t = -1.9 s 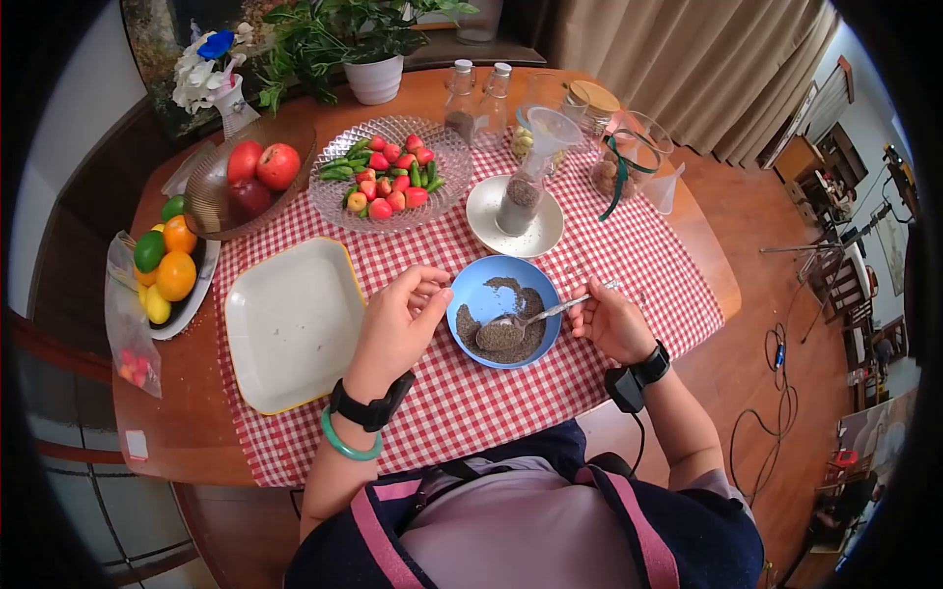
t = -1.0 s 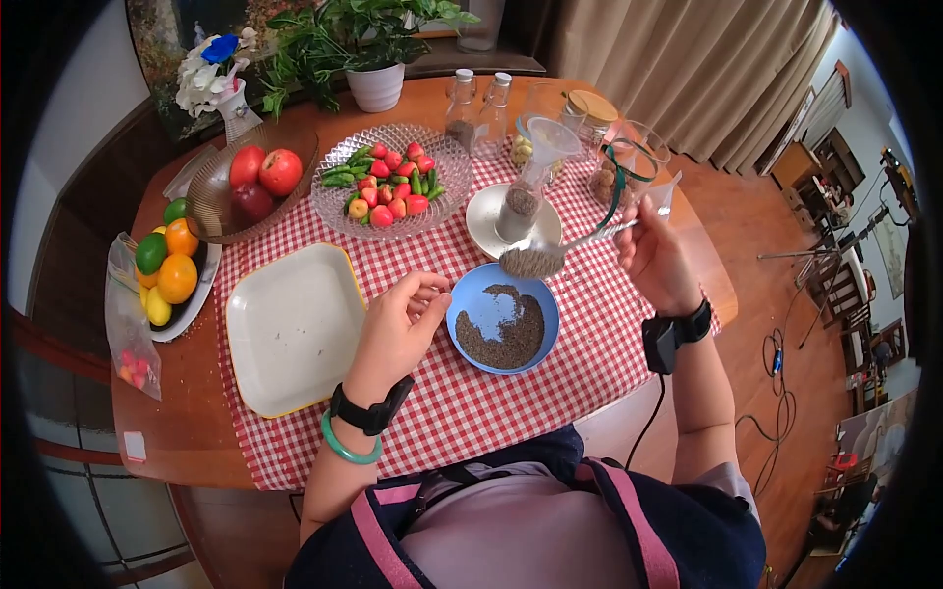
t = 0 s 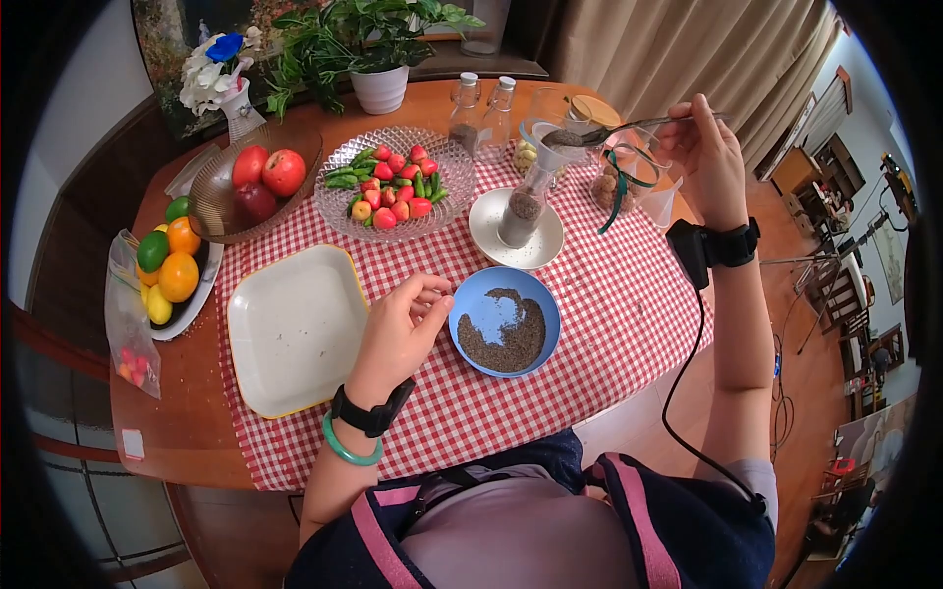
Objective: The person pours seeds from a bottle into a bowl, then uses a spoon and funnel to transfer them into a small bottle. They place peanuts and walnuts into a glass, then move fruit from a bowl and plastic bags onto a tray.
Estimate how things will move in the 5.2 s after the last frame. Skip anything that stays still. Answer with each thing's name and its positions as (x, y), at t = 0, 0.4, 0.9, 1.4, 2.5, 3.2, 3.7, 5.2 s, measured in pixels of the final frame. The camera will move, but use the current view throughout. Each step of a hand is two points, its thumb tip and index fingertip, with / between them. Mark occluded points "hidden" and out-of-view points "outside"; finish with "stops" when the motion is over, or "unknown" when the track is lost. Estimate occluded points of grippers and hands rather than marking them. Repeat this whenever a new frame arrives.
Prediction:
metal spoon: (631, 125) (640, 126) (577, 261) (575, 311) (552, 335) (562, 302) (626, 152) (628, 149)
right hand: (702, 101)/(671, 112) (685, 110)/(661, 112) (623, 255)/(599, 252) (615, 296)/(595, 303) (605, 308)/(580, 320) (624, 268)/(601, 283) (697, 141)/(674, 147) (676, 158)/(648, 143)

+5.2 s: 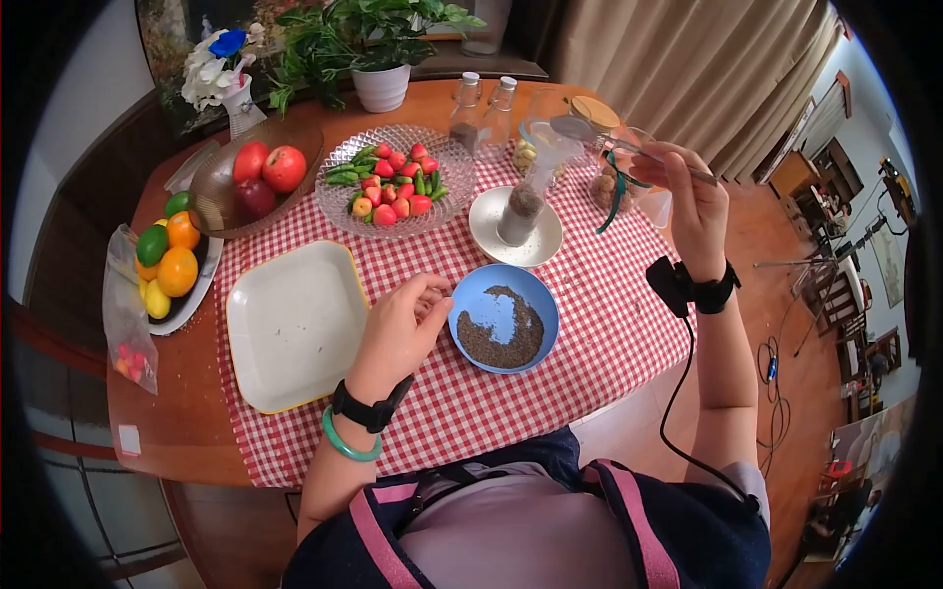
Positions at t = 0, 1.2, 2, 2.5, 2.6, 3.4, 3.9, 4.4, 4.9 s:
metal spoon: (628, 147) (537, 310) (561, 307) (572, 300) (573, 303) (583, 295) (564, 298) (539, 335) (541, 321)
right hand: (674, 156)/(648, 142) (590, 294)/(562, 301) (615, 297)/(591, 296) (628, 310)/(604, 305) (630, 314)/(606, 309) (635, 311)/(610, 309) (621, 306)/(595, 305) (594, 318)/(568, 325) (606, 300)/(580, 309)

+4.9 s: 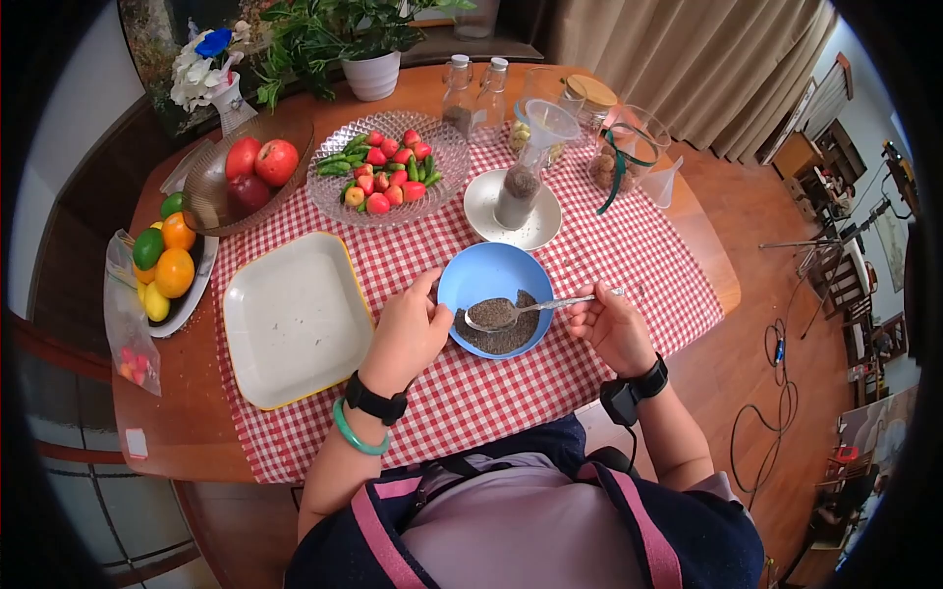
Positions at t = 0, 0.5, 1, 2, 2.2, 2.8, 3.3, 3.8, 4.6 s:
metal spoon: (541, 306) (595, 215) (634, 110) (571, 262) (575, 261) (535, 303) (532, 298) (552, 289) (621, 132)
left hand: (442, 306)/(439, 274) (451, 299)/(432, 265) (448, 299)/(431, 265) (446, 302)/(442, 288) (444, 300)/(443, 286) (446, 296)/(445, 282) (446, 298)/(444, 284) (411, 251)/(416, 245) (405, 251)/(413, 252)
right hand: (608, 283)/(582, 293) (673, 195)/(648, 203) (705, 102)/(676, 103) (610, 234)/(590, 253) (604, 222)/(590, 251) (579, 269)/(557, 284) (590, 268)/(569, 280) (611, 253)/(592, 267) (695, 118)/(674, 125)

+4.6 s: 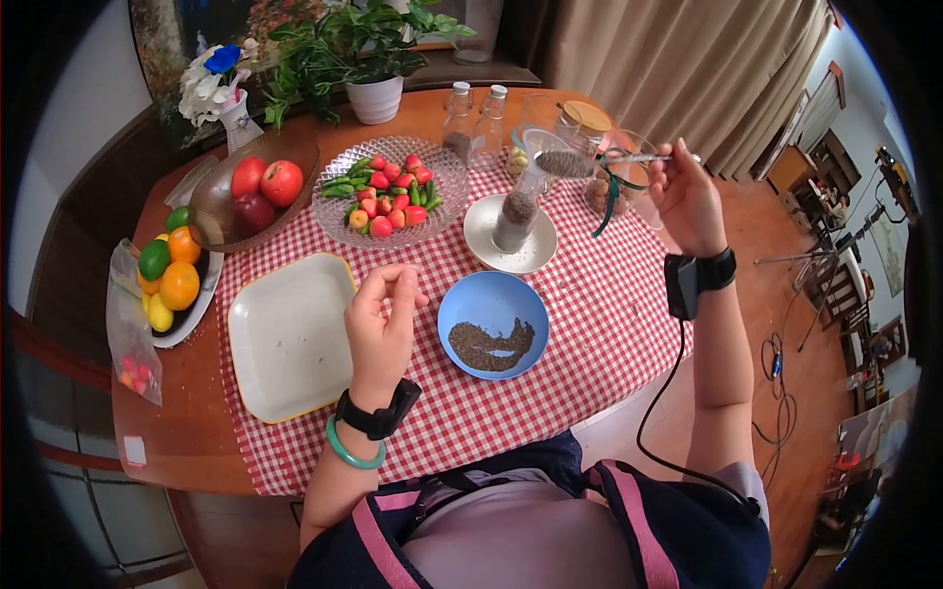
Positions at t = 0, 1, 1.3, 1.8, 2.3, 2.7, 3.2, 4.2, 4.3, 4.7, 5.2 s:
metal spoon: (613, 159) (627, 135) (592, 241) (544, 326) (570, 304) (579, 311) (581, 291) (526, 311) (526, 306) (540, 296) (561, 285)
left hand: (409, 274)/(416, 275) (414, 276)/(419, 274) (440, 298)/(433, 282) (445, 311)/(435, 297) (446, 318)/(444, 307) (447, 316)/(440, 294) (449, 313)/(444, 289) (460, 306)/(454, 289) (459, 307)/(451, 289) (443, 307)/(434, 287) (404, 274)/(410, 267)
right hand: (683, 144)/(663, 151) (700, 136)/(664, 131) (659, 218)/(627, 226) (599, 298)/(571, 312) (624, 292)/(593, 301) (636, 296)/(607, 304) (632, 270)/(602, 289) (579, 278)/(558, 293) (581, 275)/(560, 289) (601, 264)/(581, 277) (622, 248)/(602, 263)

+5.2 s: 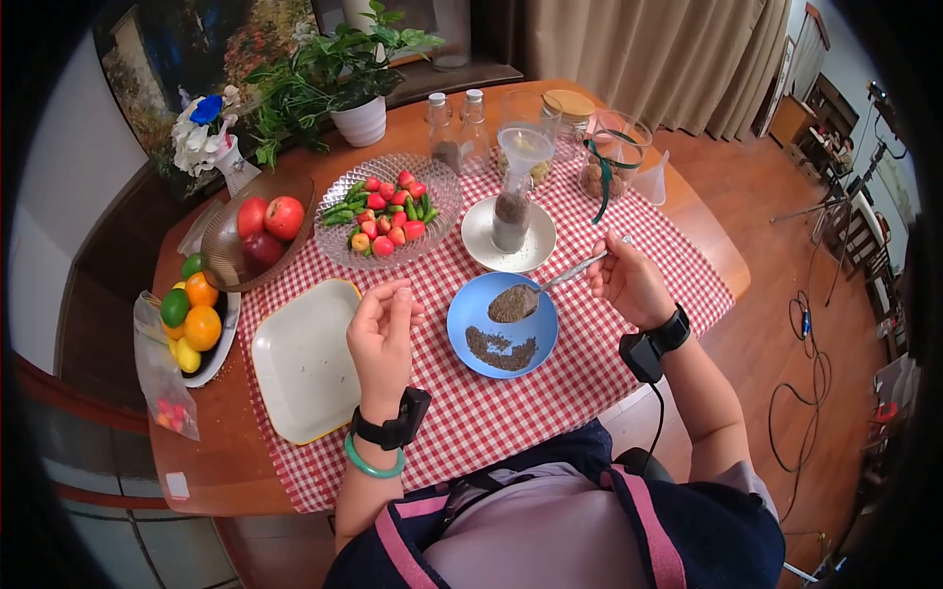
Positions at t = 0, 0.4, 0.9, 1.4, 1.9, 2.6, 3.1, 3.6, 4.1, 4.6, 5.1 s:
metal spoon: (560, 278) (577, 182) (591, 118) (591, 108) (606, 128) (571, 290) (570, 294) (574, 289) (601, 283) (582, 295) (571, 299)
left hand: (401, 291)/(407, 283) (404, 292)/(408, 286) (404, 293)/(407, 285) (406, 294)/(408, 286) (410, 295)/(411, 287) (419, 297)/(419, 290) (419, 299)/(418, 288) (422, 299)/(420, 289) (429, 301)/(426, 292) (451, 309)/(439, 292) (465, 304)/(459, 299)
right hand: (617, 232)/(597, 250) (651, 139)/(629, 154) (657, 85)/(632, 98) (648, 78)/(618, 94) (687, 104)/(648, 112) (641, 267)/(621, 284) (636, 275)/(616, 291) (644, 275)/(617, 283) (673, 275)/(644, 282) (645, 272)/(616, 282) (622, 262)/(597, 285)

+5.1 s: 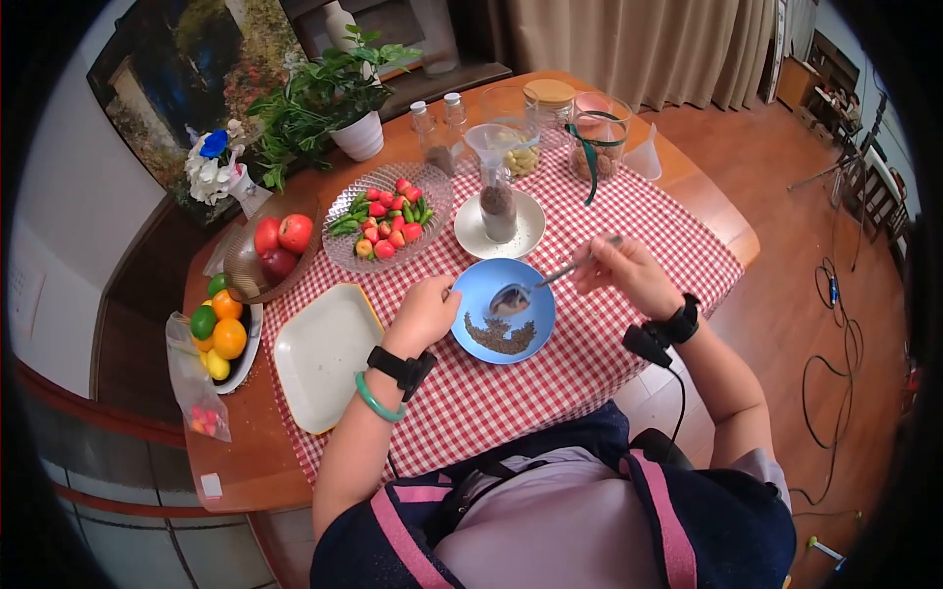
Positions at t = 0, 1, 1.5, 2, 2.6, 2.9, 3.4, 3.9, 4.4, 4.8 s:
metal spoon: (551, 278) (531, 304) (530, 278) (550, 137) (543, 100) (560, 102) (608, 135) (633, 155) (645, 144) (659, 113)
blue bowl: (501, 311) (501, 311) (495, 311) (493, 312) (493, 312) (493, 312) (495, 311) (448, 260) (430, 108) (466, 72)
left hand: (458, 294)/(455, 290) (461, 284)/(454, 294) (449, 294)/(448, 287) (433, 286)/(426, 279) (439, 296)/(434, 289) (445, 295)/(437, 289) (449, 303)/(446, 308) (392, 265)/(392, 268) (365, 128)/(368, 134) (410, 95)/(408, 99)
right hand: (597, 237)/(577, 262) (573, 251)/(559, 272) (580, 231)/(563, 249) (627, 95)/(602, 114) (590, 65)/(569, 85) (633, 71)/(600, 86) (691, 116)/(661, 125) (708, 128)/(686, 143) (714, 116)/(696, 131) (734, 94)/(713, 105)

